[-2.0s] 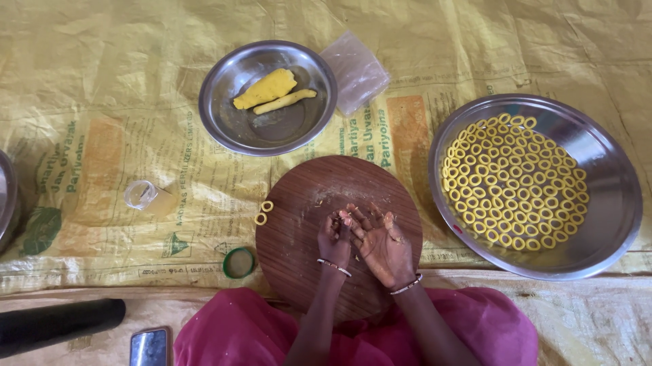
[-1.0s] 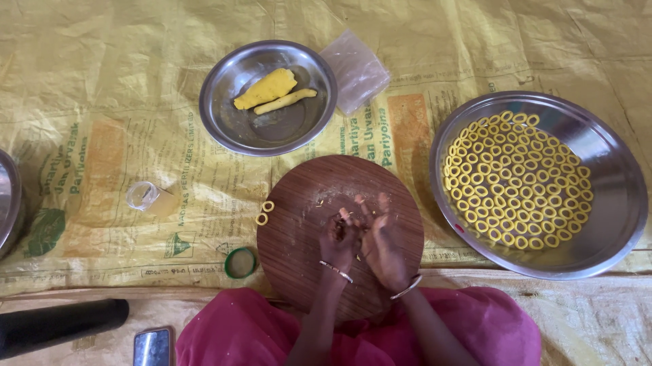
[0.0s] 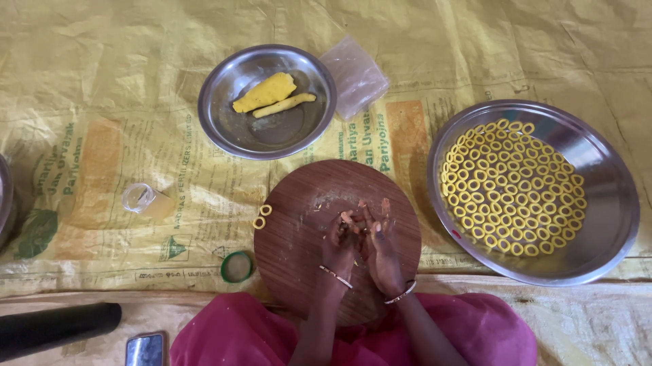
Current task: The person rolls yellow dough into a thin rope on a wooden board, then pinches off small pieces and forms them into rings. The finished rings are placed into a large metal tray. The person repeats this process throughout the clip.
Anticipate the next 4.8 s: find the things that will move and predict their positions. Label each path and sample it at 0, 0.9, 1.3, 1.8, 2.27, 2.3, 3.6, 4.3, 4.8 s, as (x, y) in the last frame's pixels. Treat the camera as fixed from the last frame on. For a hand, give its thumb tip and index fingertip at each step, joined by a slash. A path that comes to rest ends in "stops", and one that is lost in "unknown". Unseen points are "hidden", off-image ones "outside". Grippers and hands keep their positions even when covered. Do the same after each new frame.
left hand: (356, 227)/(353, 211) (349, 221)/(348, 217) (350, 226)/(350, 217) (344, 227)/(348, 210) (350, 227)/(353, 213) (350, 227)/(352, 213) (348, 225)/(347, 220) (351, 224)/(346, 224) (359, 229)/(353, 219)
right hand: (378, 221)/(385, 197) (376, 219)/(381, 230) (372, 224)/(376, 222) (383, 215)/(372, 218) (375, 220)/(365, 218) (374, 222)/(365, 217) (365, 227)/(362, 220) (362, 225)/(360, 217) (376, 218)/(365, 207)

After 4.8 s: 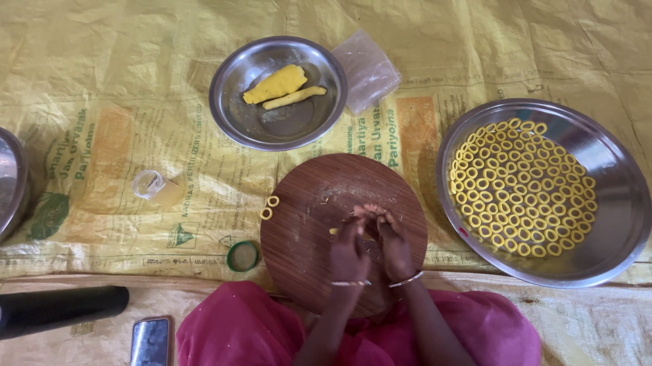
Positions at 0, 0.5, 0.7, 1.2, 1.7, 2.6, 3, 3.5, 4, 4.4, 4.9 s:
left hand: (363, 226)/(356, 216) (381, 216)/(354, 198) (368, 216)/(348, 194) (398, 245)/(387, 228) (379, 230)/(372, 239) (394, 243)/(379, 236) (376, 224)/(374, 226) (383, 226)/(379, 231) (356, 220)/(358, 220) (358, 221)/(360, 226) (355, 223)/(353, 223)
right hand: (379, 216)/(368, 205) (386, 218)/(361, 208) (382, 219)/(360, 209) (397, 220)/(369, 193) (389, 221)/(355, 199) (398, 214)/(357, 199) (395, 216)/(356, 201) (390, 214)/(355, 202) (383, 212)/(369, 217) (385, 212)/(384, 230) (373, 218)/(365, 222)

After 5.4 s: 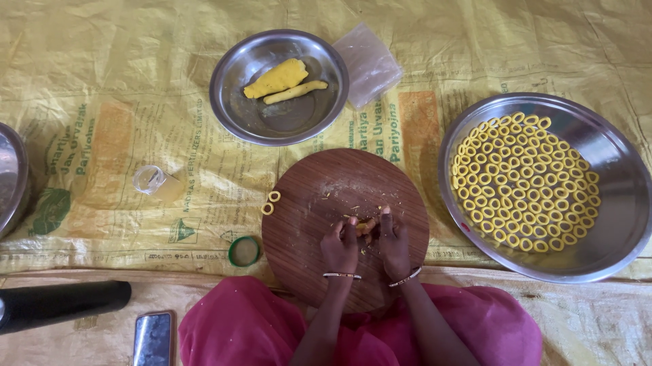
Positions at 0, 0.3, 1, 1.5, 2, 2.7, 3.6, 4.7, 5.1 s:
short roll of yellow dough: (362, 228) (362, 228) (362, 228) (362, 228) (362, 228) (362, 228) (362, 228) (362, 229) (366, 248)
left hand: (353, 221)/(344, 224) (355, 220)/(353, 220) (357, 219)/(357, 212) (354, 236)/(357, 222) (365, 226)/(352, 209) (351, 216)/(355, 216) (351, 214)/(351, 211) (354, 245)/(351, 224) (329, 231)/(322, 216)
right hand: (382, 209)/(371, 225) (366, 218)/(368, 219) (376, 217)/(378, 225) (372, 219)/(374, 216) (379, 223)/(377, 213) (378, 217)/(371, 210) (387, 216)/(384, 207) (351, 236)/(360, 203) (338, 277)/(352, 243)

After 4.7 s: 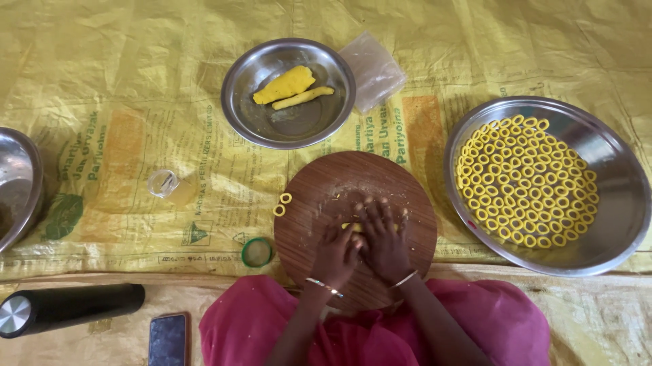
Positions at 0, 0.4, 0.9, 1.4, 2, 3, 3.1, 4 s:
short roll of yellow dough: (365, 228) (369, 246) (375, 208) (371, 239) (358, 233) (401, 191) (400, 201) (410, 193)
left hand: (358, 243)/(354, 223) (332, 232)/(323, 217) (318, 219)/(315, 210) (321, 216)/(319, 206) (315, 213)/(315, 203) (317, 216)/(317, 205) (318, 215)/(320, 204) (324, 220)/(327, 209)
right hand: (355, 235)/(363, 203) (343, 275)/(355, 241) (354, 195)/(362, 167) (344, 250)/(342, 218) (325, 246)/(324, 216) (382, 155)/(390, 135) (382, 176)/(387, 152) (403, 163)/(422, 142)

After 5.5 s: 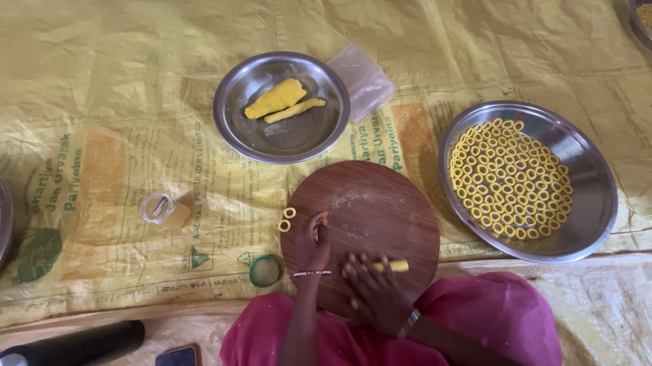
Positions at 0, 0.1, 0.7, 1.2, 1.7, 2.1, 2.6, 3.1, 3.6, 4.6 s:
short roll of yellow dough: (376, 267) (377, 276) (368, 239) (391, 219) (383, 185) (382, 219) (379, 224) (369, 237) (366, 256) (377, 252)
left hand: (324, 221)/(325, 212) (325, 220)/(326, 211) (325, 219)/(326, 211) (326, 223)/(328, 216) (329, 225)/(330, 217) (331, 223)/(332, 215) (333, 224)/(335, 216) (331, 222)/(332, 215) (332, 225)/(334, 218) (394, 248)/(394, 242)
right hand: (353, 298)/(348, 265) (359, 319)/(349, 286) (341, 239)/(339, 210) (403, 223)/(398, 212) (368, 162)/(377, 141) (362, 237)/(362, 204) (358, 232)/(352, 204) (351, 261)/(354, 230) (356, 254)/(362, 225) (408, 228)/(396, 216)

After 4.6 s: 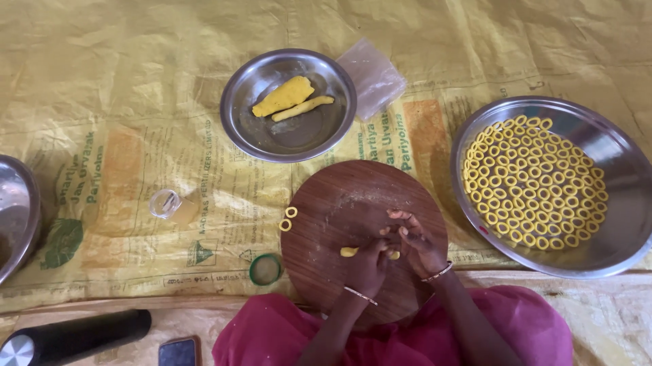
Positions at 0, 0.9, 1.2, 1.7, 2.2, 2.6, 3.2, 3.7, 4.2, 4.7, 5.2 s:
left hand: (390, 249)/(390, 243) (385, 252)/(377, 248) (382, 249)/(375, 248) (371, 249)/(370, 247) (388, 252)/(379, 256) (389, 253)/(385, 250) (280, 224)/(284, 230) (248, 229)/(251, 223) (258, 230)/(265, 222) (249, 238)/(260, 230) (251, 231)/(263, 227)
right hand: (404, 229)/(394, 216) (393, 226)/(381, 212) (395, 225)/(384, 212) (396, 226)/(381, 212) (398, 221)/(382, 211) (398, 223)/(381, 211) (286, 219)/(283, 197) (235, 246)/(219, 212) (237, 244)/(225, 207) (233, 252)/(221, 218) (234, 245)/(223, 212)

